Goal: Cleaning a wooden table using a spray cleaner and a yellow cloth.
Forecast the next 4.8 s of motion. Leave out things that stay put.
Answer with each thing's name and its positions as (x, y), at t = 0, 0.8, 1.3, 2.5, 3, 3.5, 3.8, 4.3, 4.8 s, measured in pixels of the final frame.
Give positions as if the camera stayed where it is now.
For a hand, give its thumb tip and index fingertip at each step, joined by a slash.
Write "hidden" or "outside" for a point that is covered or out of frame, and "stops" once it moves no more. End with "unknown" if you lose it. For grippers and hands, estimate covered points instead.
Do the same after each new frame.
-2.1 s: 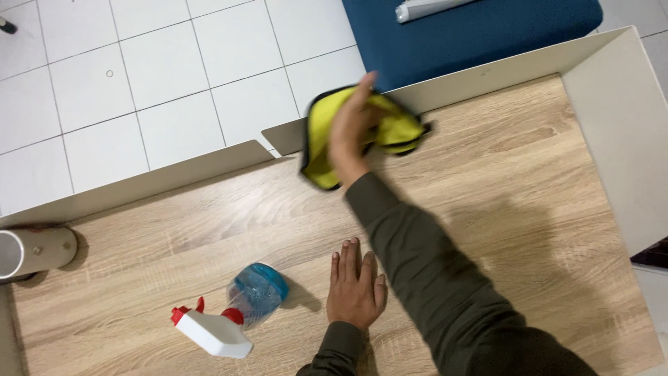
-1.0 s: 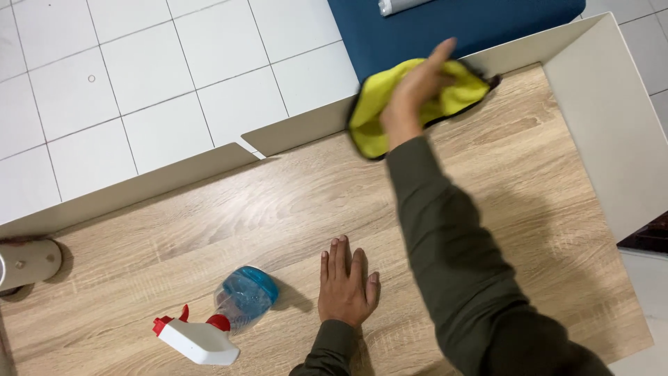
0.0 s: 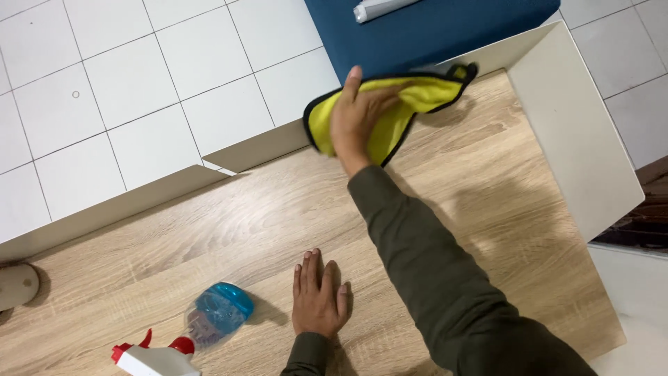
yellow cloth with black trim: (384, 110) (492, 65) (476, 73) (550, 116) (559, 123) (595, 159) (597, 189) (575, 127) (584, 210)
left hand: (341, 284)/(331, 264) (341, 284)/(330, 263) (341, 284)/(331, 264) (343, 286)/(334, 265) (391, 262)/(384, 241) (401, 253)/(394, 230) (401, 252)/(393, 230) (398, 253)/(390, 231) (395, 252)/(387, 230)
right hand: (363, 66)/(414, 78) (548, 24)/(536, 21) (530, 32)/(527, 44) (533, 128)/(535, 115) (542, 122)/(537, 112) (580, 162)/(591, 149) (577, 201)/(585, 182) (549, 128)/(553, 101) (566, 201)/(573, 183)

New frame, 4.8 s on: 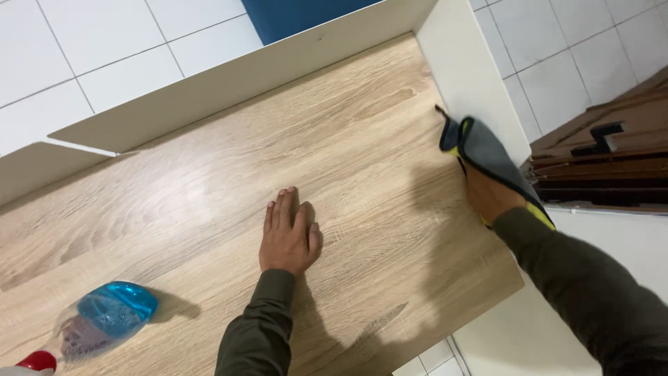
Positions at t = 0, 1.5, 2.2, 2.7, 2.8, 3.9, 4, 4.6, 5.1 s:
yellow cloth with black trim: (491, 167) (423, 293) (311, 325) (467, 273) (440, 265) (368, 257) (324, 242) (349, 329) (249, 200)
left hand: (312, 225)/(304, 204) (296, 265)/(288, 239) (273, 329)/(270, 303) outside/(242, 375) outside outside outside outside (117, 304)/(93, 322)
right hand: (474, 159)/(481, 141) (393, 304)/(410, 274) (293, 330)/(294, 299) (444, 258)/(471, 240) (415, 249)/(441, 227) (337, 252)/(350, 217) (295, 246)/(299, 208) (332, 344)/(317, 323) (215, 221)/(215, 181)

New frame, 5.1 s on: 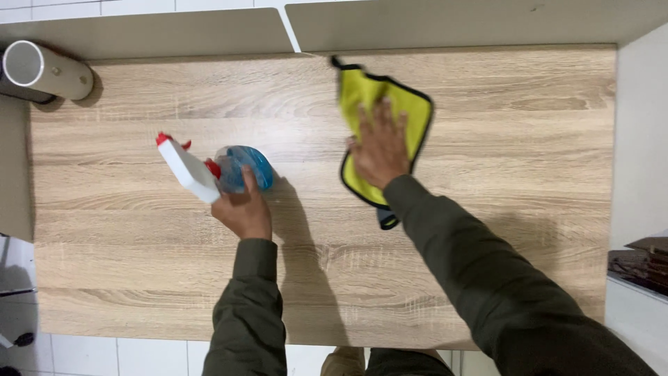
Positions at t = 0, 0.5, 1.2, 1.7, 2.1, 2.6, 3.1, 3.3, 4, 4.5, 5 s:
yellow cloth with black trim: (383, 136) (288, 267) (398, 176) (219, 264) (343, 276) (196, 198) (335, 237) (350, 167) (138, 134) (127, 184) (88, 196)
spray bottle of blue cleaner: (223, 171) (179, 284) (141, 361) outside outside outside outside outside (119, 356) (113, 359) outside
left hand: (251, 168)/(226, 175) (212, 268)/(174, 266) (194, 334)/(155, 323) outside/(88, 369) (123, 375)/(83, 365) outside/(82, 369) (127, 365)/(88, 352) (150, 356)/(116, 345) (169, 341)/(140, 335) (165, 347)/(139, 339) (116, 370)/(84, 355)
right hand: (347, 140)/(362, 105) (270, 296)/(270, 269) (370, 177)/(389, 141) (200, 281)/(198, 241) (318, 274)/(330, 241) (172, 208)/(173, 168) (312, 234)/(329, 202) (325, 148)/(367, 132) (110, 134)/(108, 107) (97, 191)/(98, 161) (53, 209)/(59, 174)

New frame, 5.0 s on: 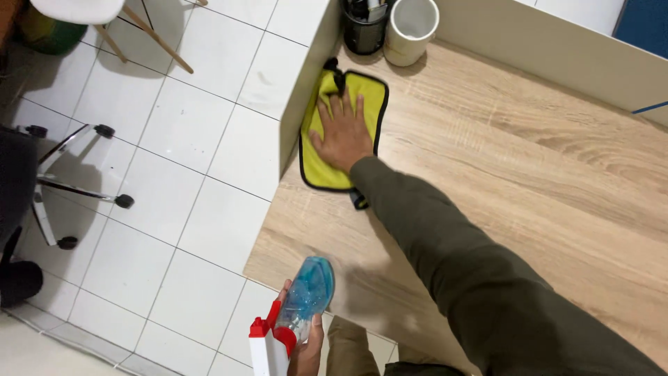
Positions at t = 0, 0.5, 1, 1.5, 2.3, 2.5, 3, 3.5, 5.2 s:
yellow cloth with black trim: (342, 131) (293, 233) (348, 267) (527, 336) outside outside (583, 360) outside outside
spray bottle of blue cleaner: (296, 313) (229, 307) (267, 295) (433, 314) (633, 351) (622, 341) (623, 323) (601, 283) (514, 310)
left hand: (318, 313)/(284, 286) (261, 309)/(222, 281) (296, 305)/(258, 270) (454, 328)/(435, 285) outside/(633, 324) (635, 370)/(613, 331) (636, 347)/(615, 320) (612, 307)/(596, 277) (517, 362)/(498, 325)
right hand: (311, 129)/(323, 98) (265, 249)/(268, 212) (320, 305)/(326, 283) (500, 334)/(517, 300) outside outside (572, 356)/(589, 324) outside outside

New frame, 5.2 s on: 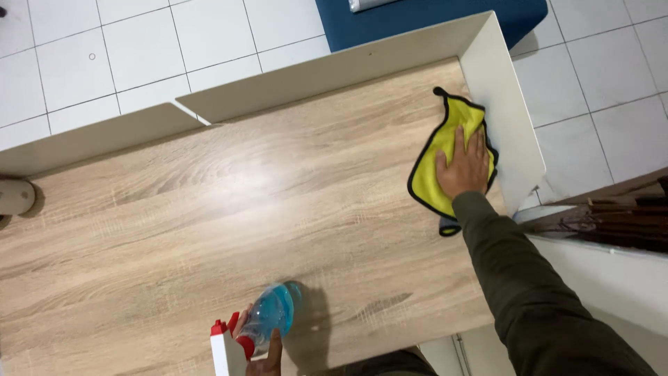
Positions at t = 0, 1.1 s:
yellow cloth with black trim: (454, 159) (333, 309)
spray bottle of blue cleaner: (258, 327) outside
left hand: (276, 366)/(243, 351) outside
right hand: (438, 153)/(461, 127) (306, 308)/(325, 272)

